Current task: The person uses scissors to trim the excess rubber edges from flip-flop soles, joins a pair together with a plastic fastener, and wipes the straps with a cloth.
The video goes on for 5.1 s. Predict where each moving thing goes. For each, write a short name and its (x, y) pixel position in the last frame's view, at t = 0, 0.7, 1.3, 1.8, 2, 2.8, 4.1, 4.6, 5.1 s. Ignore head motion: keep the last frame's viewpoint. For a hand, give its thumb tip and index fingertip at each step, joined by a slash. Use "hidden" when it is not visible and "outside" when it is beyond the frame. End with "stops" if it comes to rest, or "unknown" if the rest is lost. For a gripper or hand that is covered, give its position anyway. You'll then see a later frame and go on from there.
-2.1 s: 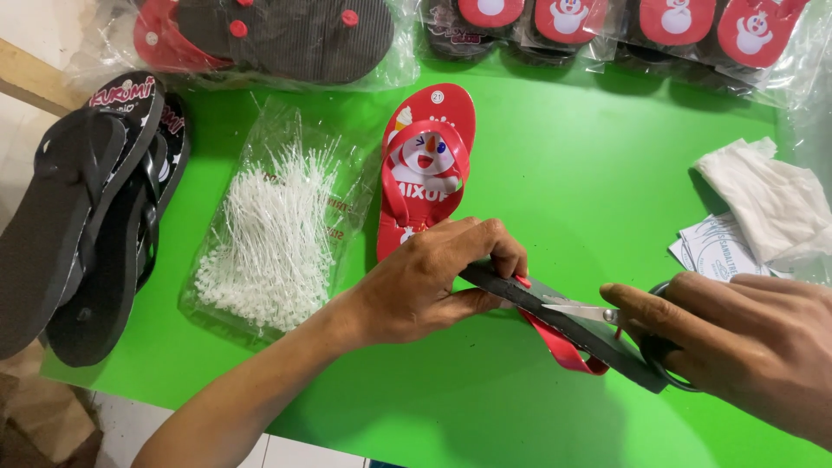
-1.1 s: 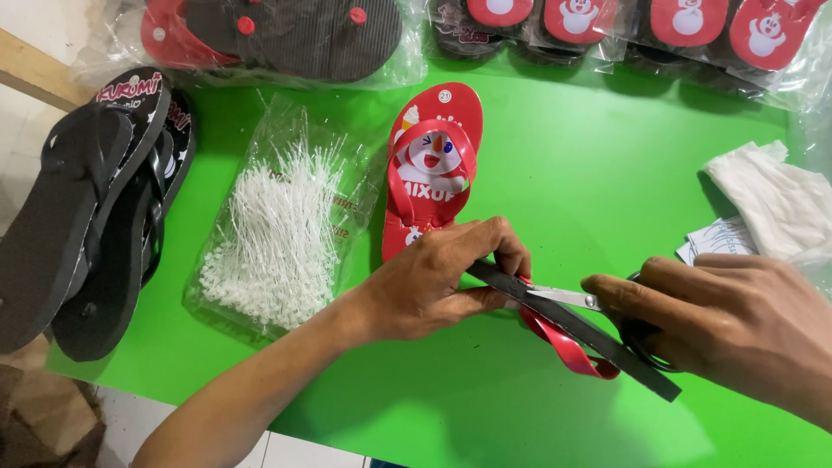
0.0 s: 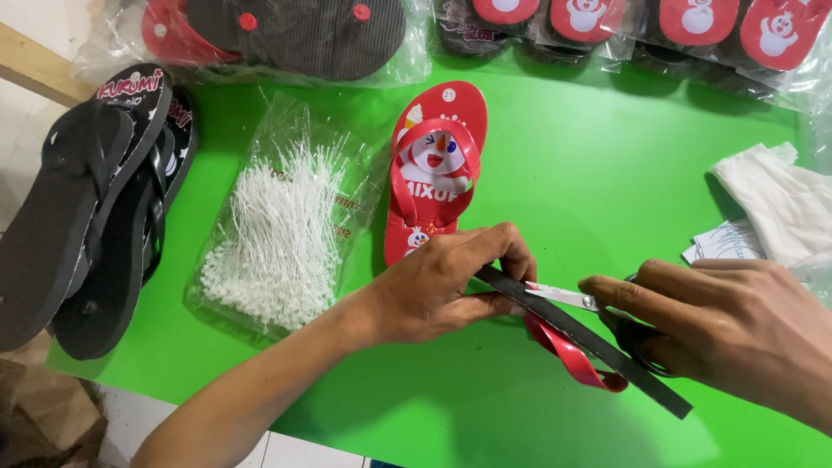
black-handled scissors: (603, 307) (603, 306) (630, 266) (813, 229) (802, 243) (792, 214) (692, 94) (588, 137) (540, 144)
red snowman flip-flop, right foot: (581, 338) (584, 339) (586, 323) (599, 277) (594, 270) (598, 265) (573, 213) (532, 207) (531, 215)
red snowman flip-flop, left foot: (433, 177) (433, 177) (433, 177) (433, 177) (433, 177) (433, 177) (439, 188) (451, 193) (451, 192)
left hand: (523, 306)/(517, 280) (525, 313)/(520, 279) (525, 306)/(516, 273) (524, 276)/(522, 232) (520, 265)/(523, 218) (513, 276)/(533, 217) (442, 174)/(443, 152) (466, 196)/(440, 135) (464, 196)/(450, 110)
right hand: (633, 332)/(588, 286) (626, 331)/(590, 286) (634, 286)/(624, 255) (783, 283)/(729, 220) (719, 285)/(725, 227) (713, 237)/(727, 193) (648, 121)/(645, 92) (552, 177)/(586, 100) (571, 177)/(543, 134)

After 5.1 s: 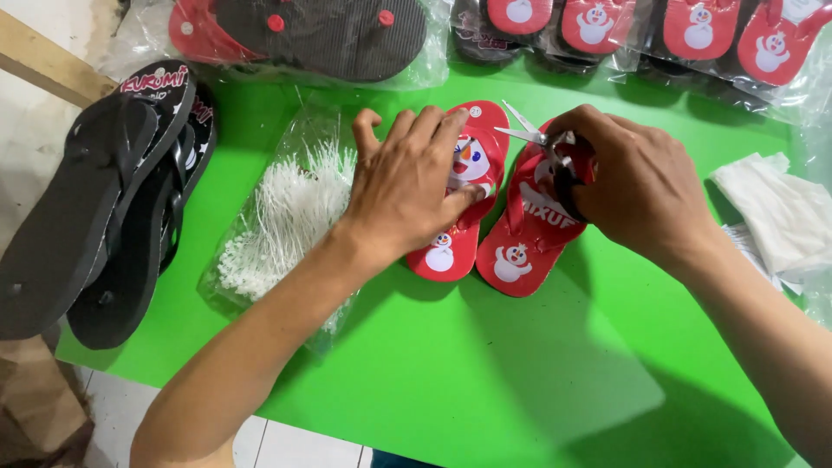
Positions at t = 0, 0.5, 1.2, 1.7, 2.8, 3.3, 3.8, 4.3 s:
black-handled scissors: (551, 146) (613, 126) (631, 145) (601, 128) (579, 369) (573, 363) (572, 355) (575, 354)
red snowman flip-flop, right foot: (539, 214) (583, 206) (618, 231) (584, 206) stops
red snowman flip-flop, left foot: (463, 191) (485, 187) (505, 201) (510, 194) (503, 192) stops
clear bag of white plastic fasteners: (289, 224) (289, 224) (289, 224) (289, 224) (289, 224) (289, 260) (294, 259) (298, 259)
left hand: (476, 194)/(465, 111) (497, 133)/(488, 121) (514, 140)/(514, 139) (507, 123)/(521, 120) (400, 130)/(389, 124) (325, 140)/(321, 153) (338, 134)/(341, 109) (313, 128)/(323, 124)
right hand: (580, 177)/(554, 136) (618, 146)/(611, 106) (643, 165)/(625, 123) (619, 145)/(601, 111) (608, 406)/(572, 338) (623, 389)/(574, 338) (625, 373)/(580, 332) (622, 374)/(581, 332)

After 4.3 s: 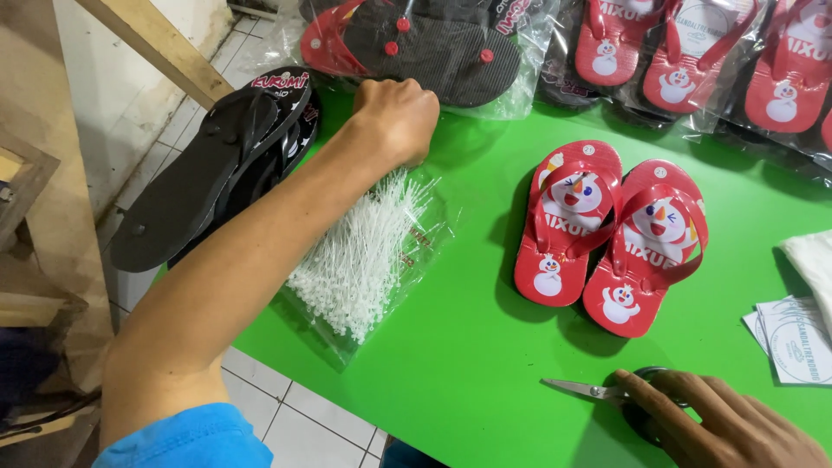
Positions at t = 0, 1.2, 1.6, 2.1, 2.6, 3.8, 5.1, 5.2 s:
black-handled scissors: (614, 394) (611, 394) (616, 395) (616, 395) (616, 395) (616, 395) (660, 405) (671, 389)
clear bag of white plastic fasteners: (361, 254) (368, 208) (389, 228) stops
single white plastic fastener: hidden hidden hidden (493, 146) (582, 85) (724, 320) (680, 286) (672, 285)
left hand: (398, 141)/(407, 139) (415, 43)/(412, 59) (511, 120)/(496, 121) (489, 132)/(491, 101) (481, 164)/(482, 116) (662, 283)/(660, 275) (634, 269)/(618, 269) (638, 275)/(622, 271)
right hand: (660, 426)/(624, 372) (647, 453)/(626, 366) (540, 191)/(534, 132) (492, 165)/(486, 172) (575, 91)/(576, 84) (738, 351)/(740, 332) (688, 448)/(644, 383) (711, 431)/(677, 368)

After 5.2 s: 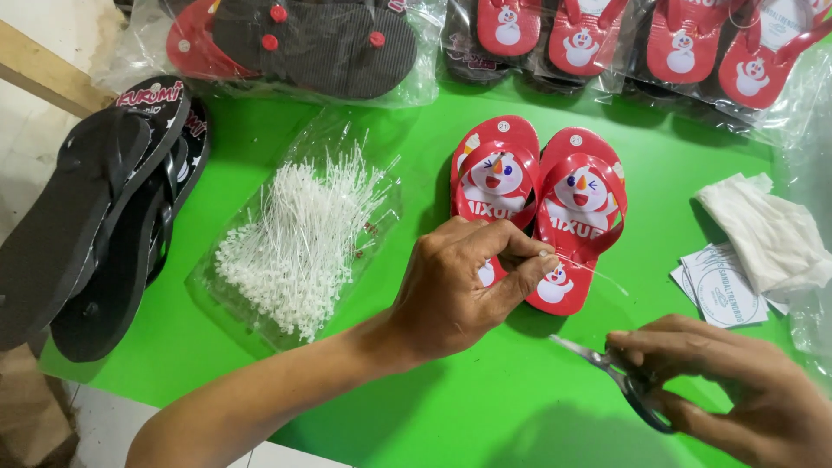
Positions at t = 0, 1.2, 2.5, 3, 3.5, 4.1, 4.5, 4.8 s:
black-handled scissors: (608, 365) (617, 330) (665, 311) (648, 315) (623, 324) stops
single white plastic fastener: (588, 269) (565, 304) (553, 303) (548, 289) hidden hidden hidden hidden
left hand: (553, 264)/(540, 260) (564, 308)/(554, 298) (550, 303)/(546, 303) (556, 300)/(548, 295) (560, 289)/(562, 280) (552, 282)/(558, 275) (556, 274)/(550, 273) (546, 275)/(546, 281)
right hand: (649, 401)/(611, 343) (637, 361)/(633, 320) (651, 368)/(669, 287) (639, 369)/(651, 292) (633, 374)/(642, 312) (641, 367)/(642, 320) (637, 352)/(648, 313) (641, 368)/(643, 321)

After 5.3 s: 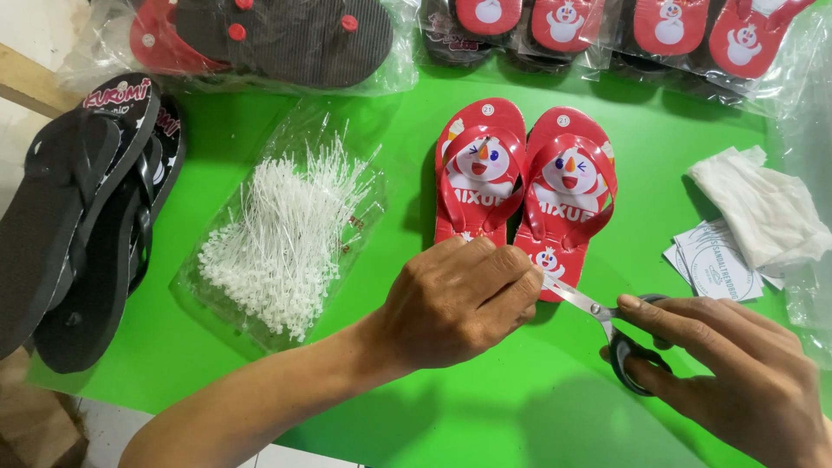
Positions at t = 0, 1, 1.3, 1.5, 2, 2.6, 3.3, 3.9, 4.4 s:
black-handled scissors: (608, 316) (609, 318) (614, 317) (613, 316) (612, 319) (611, 321) (619, 313) (582, 331) (582, 337)
left hand: (549, 280)/(530, 279) (520, 266)/(524, 281) (515, 268)/(521, 283) (518, 266)/(519, 282) (539, 257)/(530, 269) (537, 256)/(528, 273) (516, 261)/(508, 276) (508, 273)/(504, 292) (531, 273)/(512, 297)
right hand: (621, 354)/(622, 311) (622, 352)/(622, 312) (622, 356)/(622, 307) (626, 356)/(622, 306) (629, 358)/(624, 310) (628, 357)/(623, 314) (632, 358)/(630, 306) (589, 383)/(595, 329) (588, 389)/(590, 334)

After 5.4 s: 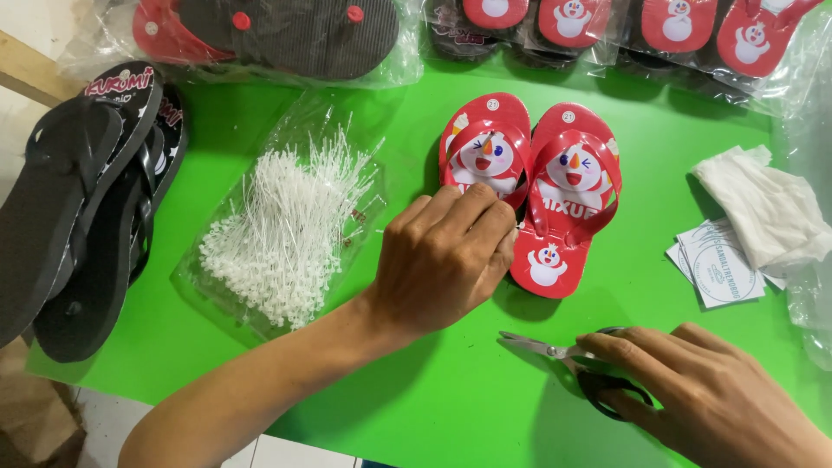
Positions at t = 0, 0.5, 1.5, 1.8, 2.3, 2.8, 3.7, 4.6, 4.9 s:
black-handled scissors: (569, 356) (580, 377) stops
single white plastic fastener: hidden hidden (695, 205) (680, 206) (655, 207) (631, 209) (581, 215) (565, 200) (564, 199)
left hand: (501, 220)/(504, 222) (542, 252)/(527, 256) (506, 184)/(501, 171) (510, 184)/(513, 159) (518, 166)/(509, 178) (509, 179)/(515, 160) (502, 182)/(508, 164) (478, 177)/(483, 194) (478, 166)/(489, 183)
right hand: (599, 400)/(582, 344) (614, 387)/(597, 339) (716, 221)/(722, 222) (670, 207)/(684, 223) (608, 223)/(622, 224) (646, 213)/(666, 234) (595, 229)/(623, 232) (597, 205)/(608, 210) (597, 206)/(606, 211)

